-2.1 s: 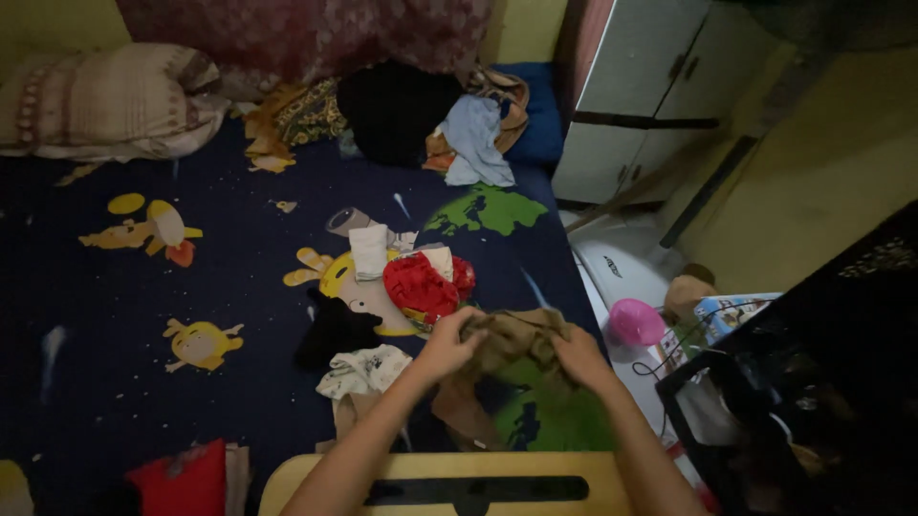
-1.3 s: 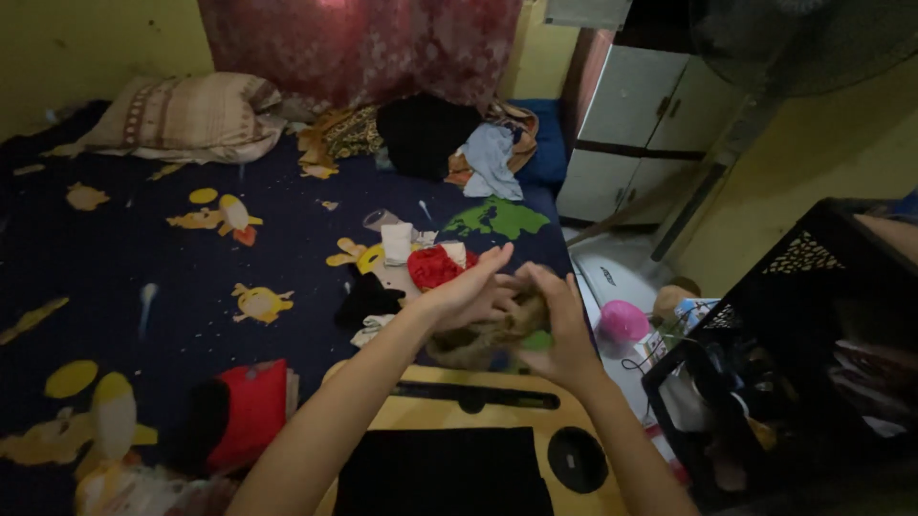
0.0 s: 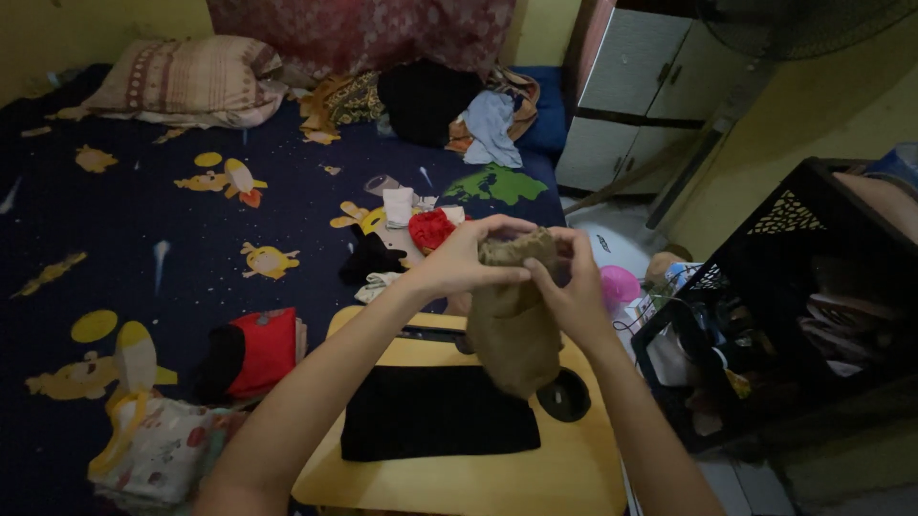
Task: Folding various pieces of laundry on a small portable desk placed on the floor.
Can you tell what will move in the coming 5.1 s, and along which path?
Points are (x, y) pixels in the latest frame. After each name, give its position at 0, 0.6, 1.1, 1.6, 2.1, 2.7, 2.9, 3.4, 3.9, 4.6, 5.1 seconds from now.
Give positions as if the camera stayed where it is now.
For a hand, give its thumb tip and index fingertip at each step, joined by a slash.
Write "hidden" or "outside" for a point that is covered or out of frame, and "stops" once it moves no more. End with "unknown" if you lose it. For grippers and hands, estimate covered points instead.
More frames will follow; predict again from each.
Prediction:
khaki shorts: (514, 315) (486, 325) (456, 407) (459, 411) (450, 419) (442, 416) (446, 416) (396, 400) (345, 426) (365, 393) (378, 373)
black buttoned shirt: (438, 414) (438, 414) (438, 414) (438, 414) (438, 414) (438, 414) (365, 413) (381, 405) (395, 400) (404, 408) (421, 372)
left hand: (525, 279)/(528, 217) (427, 330)/(430, 296) (395, 403)/(385, 372) (398, 402)/(391, 383) (448, 438)/(426, 393) (487, 480)/(441, 427) (488, 479)/(434, 423) (431, 445)/(419, 421) (398, 470)/(355, 445) (412, 432)/(388, 392) (408, 408)/(418, 389)
right hand: (528, 262)/(547, 235) (551, 359)/(549, 326) (532, 394)/(531, 368) (528, 381)/(535, 367) (471, 411)/(486, 371) (504, 423)/(543, 414) (513, 421)/(529, 409) (403, 407)/(435, 361) (433, 376)/(422, 362) (409, 400)/(433, 354) (415, 409)/(428, 369)

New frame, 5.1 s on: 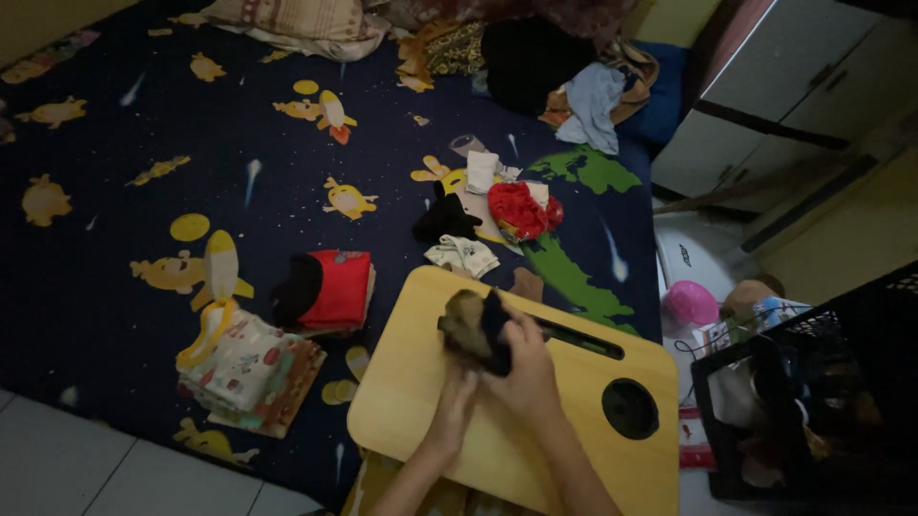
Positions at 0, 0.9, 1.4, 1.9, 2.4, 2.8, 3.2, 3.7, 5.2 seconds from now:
khaki shorts: (465, 324) (388, 300) (302, 286) (281, 267) (289, 267) (291, 258) stops
black buttoned shirt: (492, 333) (426, 335) (350, 308) (322, 275) (325, 278) (318, 272) (339, 263) stops
white animal-print shirt: (462, 255) (462, 255) (462, 255) (462, 255) (462, 255) (462, 255) (462, 255) hidden (510, 176)
black shorts with white print: (445, 219) (445, 219) (445, 219) (445, 219) (445, 219) (445, 219) (445, 219) (445, 219) (456, 186)
red garment: (524, 209) (524, 209) (524, 209) (524, 209) (524, 209) (524, 209) (524, 209) (524, 209) (546, 163)
beige garment: hidden hidden hidden hidden hidden hidden hidden (460, 269) (491, 212)
brown garment: (526, 284) (526, 284) (526, 284) (526, 284) (526, 284) (526, 284) (526, 284) (526, 284) (553, 164)
left hand: (470, 364)/(480, 349) (426, 342)/(403, 322) (358, 324)/(310, 320) (366, 299)/(313, 301) (357, 292)/(321, 297) (362, 301)/(317, 301) (378, 276)/(327, 260) (462, 204)/(433, 176) (500, 200)/(496, 174)
right hand: (479, 367)/(500, 332) (441, 310)/(441, 296) (361, 282)/(357, 258) (320, 260)/(323, 238) (318, 265)/(330, 247) (311, 252)/(327, 224) (337, 244)/(341, 206) (445, 220)/(440, 177) (534, 198)/(551, 158)

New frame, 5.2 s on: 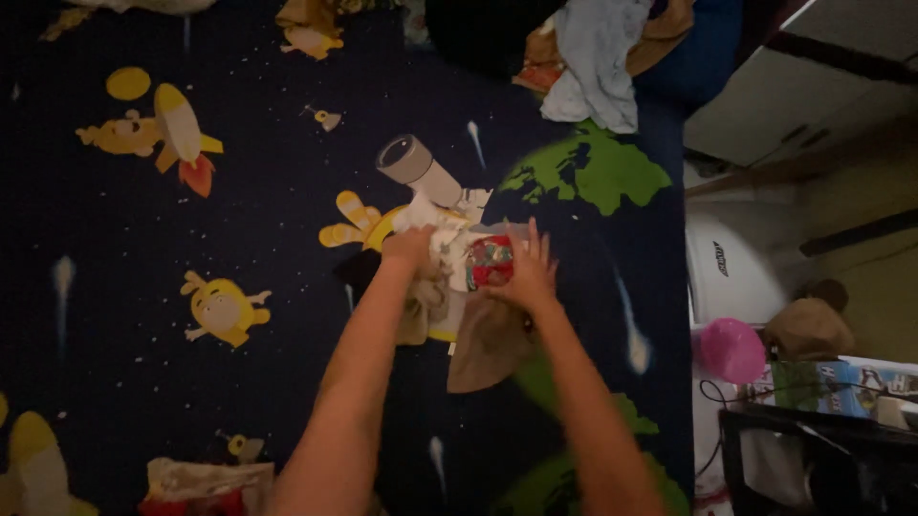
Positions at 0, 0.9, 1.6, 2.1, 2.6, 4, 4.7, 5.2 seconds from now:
white animal-print shirt: (448, 244) (452, 435) (471, 443) outside outside outside outside outside
black shorts with white print: (361, 275) (333, 436) outside stops
red garment: (492, 262) (519, 417) outside stops
white cloth: (422, 215) (487, 456) (492, 480) hidden hidden hidden hidden hidden
beige garment: (423, 308) (407, 493) outside stops
brown garment: (488, 344) outside outside outside hidden hidden hidden hidden
left hand: (439, 274)/(432, 227) (426, 469)/(454, 399) (433, 436)/(462, 407) outside outside outside outside outside
right hand: (484, 291)/(508, 221) (527, 419)/(526, 391) (502, 427)/(502, 401) (568, 475)/(583, 456) outside outside outside outside

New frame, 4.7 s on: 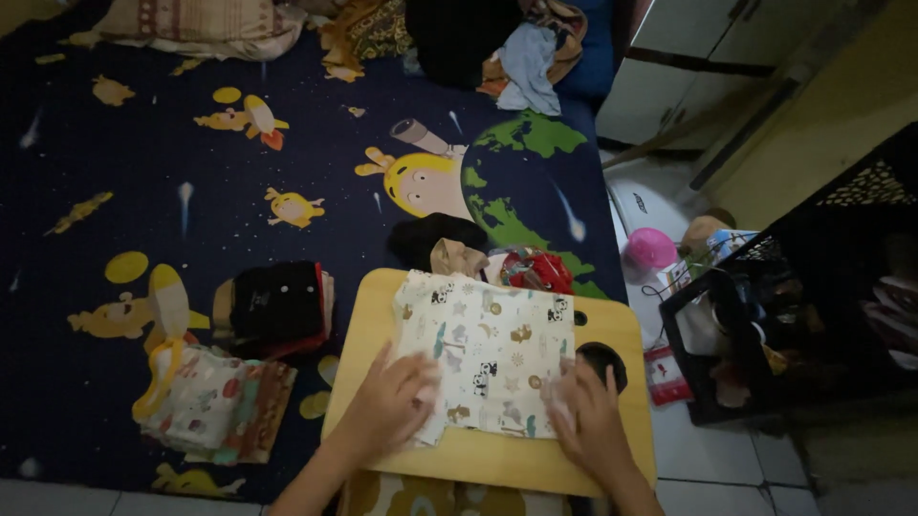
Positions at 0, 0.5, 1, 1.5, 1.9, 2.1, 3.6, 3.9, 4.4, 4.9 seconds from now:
white animal-print shirt: (482, 358) (477, 370) (474, 370) (479, 365) (478, 366) (470, 365) (476, 379) (470, 375) (486, 378) (469, 377)
left hand: (428, 408)/(429, 385) (394, 454)/(389, 440) (394, 426)/(388, 417) (434, 431)/(439, 406) (411, 370)/(405, 346) (408, 299)/(395, 284) (459, 398)/(448, 356) (519, 451)/(493, 391) (526, 450)/(509, 392) (414, 398)/(423, 368)
right hand: (553, 407)/(562, 375) (563, 452)/(563, 441) (566, 435)/(564, 422) (545, 428)/(546, 416) (548, 383)/(551, 380) (550, 331)/(549, 310) (550, 383)/(583, 374) (537, 384)/(564, 376) (567, 391)/(576, 386) (491, 371)/(505, 360)

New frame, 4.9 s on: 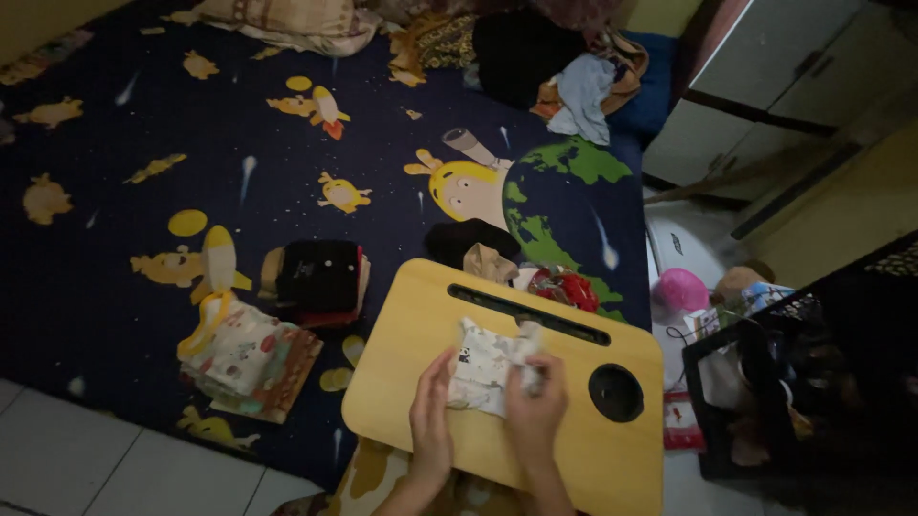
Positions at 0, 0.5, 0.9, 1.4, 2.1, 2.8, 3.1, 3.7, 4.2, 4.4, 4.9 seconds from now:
white animal-print shirt: (492, 368) (484, 351) (485, 367) (474, 351) (476, 346) (318, 327) (220, 328) (208, 326) (226, 328) stops
left hand: (438, 380)/(449, 354) (496, 376)/(486, 337) (455, 373)/(441, 330) (463, 348)/(475, 339) (457, 344)/(458, 325) (290, 354)/(254, 336) (192, 352)/(136, 349) (228, 347)/(200, 327) (341, 300)/(312, 262) (409, 270)/(392, 229) (502, 216)/(492, 187)
right hand: (512, 368)/(527, 360) (493, 368)/(504, 334) (503, 364)/(529, 335) (488, 374)/(492, 360) (496, 327)/(483, 325) (316, 308)/(306, 300) (215, 301)/(219, 290) (224, 326)/(220, 314) (320, 324)/(308, 275) (366, 291)/(357, 245) (513, 222)/(512, 187)

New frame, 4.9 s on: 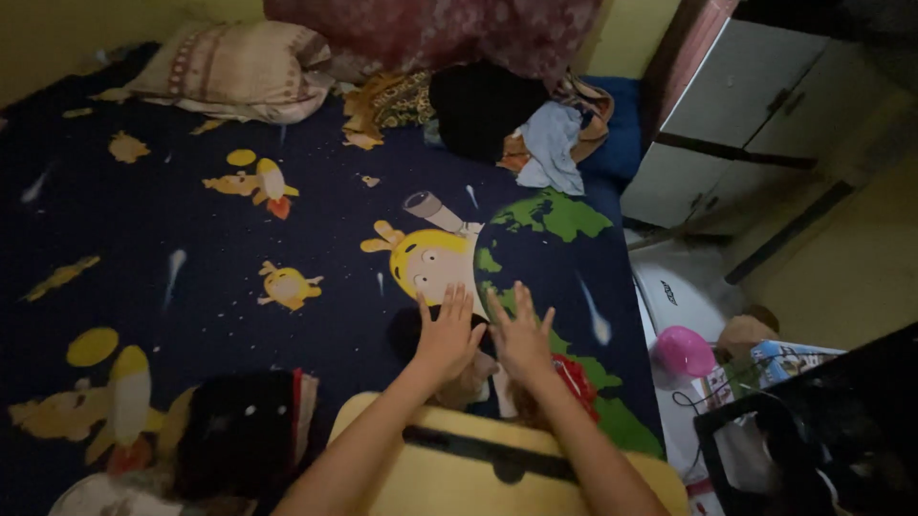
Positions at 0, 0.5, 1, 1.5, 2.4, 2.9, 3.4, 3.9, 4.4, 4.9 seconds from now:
black shorts with white print: (415, 331) (425, 340) (446, 369) (476, 353) (523, 345) (535, 310) (500, 473) outside outside outside
red garment: (572, 386) (571, 379) (575, 370) (568, 361) (564, 383) stops
white cloth: hidden (506, 390) (517, 330) (528, 312) (541, 341) stops
beige garment: (470, 381) (466, 381) (481, 311) (491, 292) (521, 398) stops
brown garment: hidden (532, 429) (542, 383) (534, 356) (524, 357) (516, 358) hidden hidden hidden hidden
left hand: (481, 329)/(467, 293) (459, 384)/(471, 344) (474, 327)/(467, 300) (497, 311)/(481, 281) (504, 361)/(503, 329) (481, 319)/(485, 293) outside/(451, 511) (444, 460)/(431, 425) (427, 478)/(422, 445) (487, 463)/(460, 454)
right hand: (494, 333)/(490, 292) (512, 396)/(512, 360) (557, 359)/(562, 330) (551, 334)/(566, 307) (552, 332)/(544, 328) (579, 308)/(569, 301) outside/(575, 497) (561, 440)/(561, 428) (552, 467)/(551, 444) (564, 463)/(588, 447)

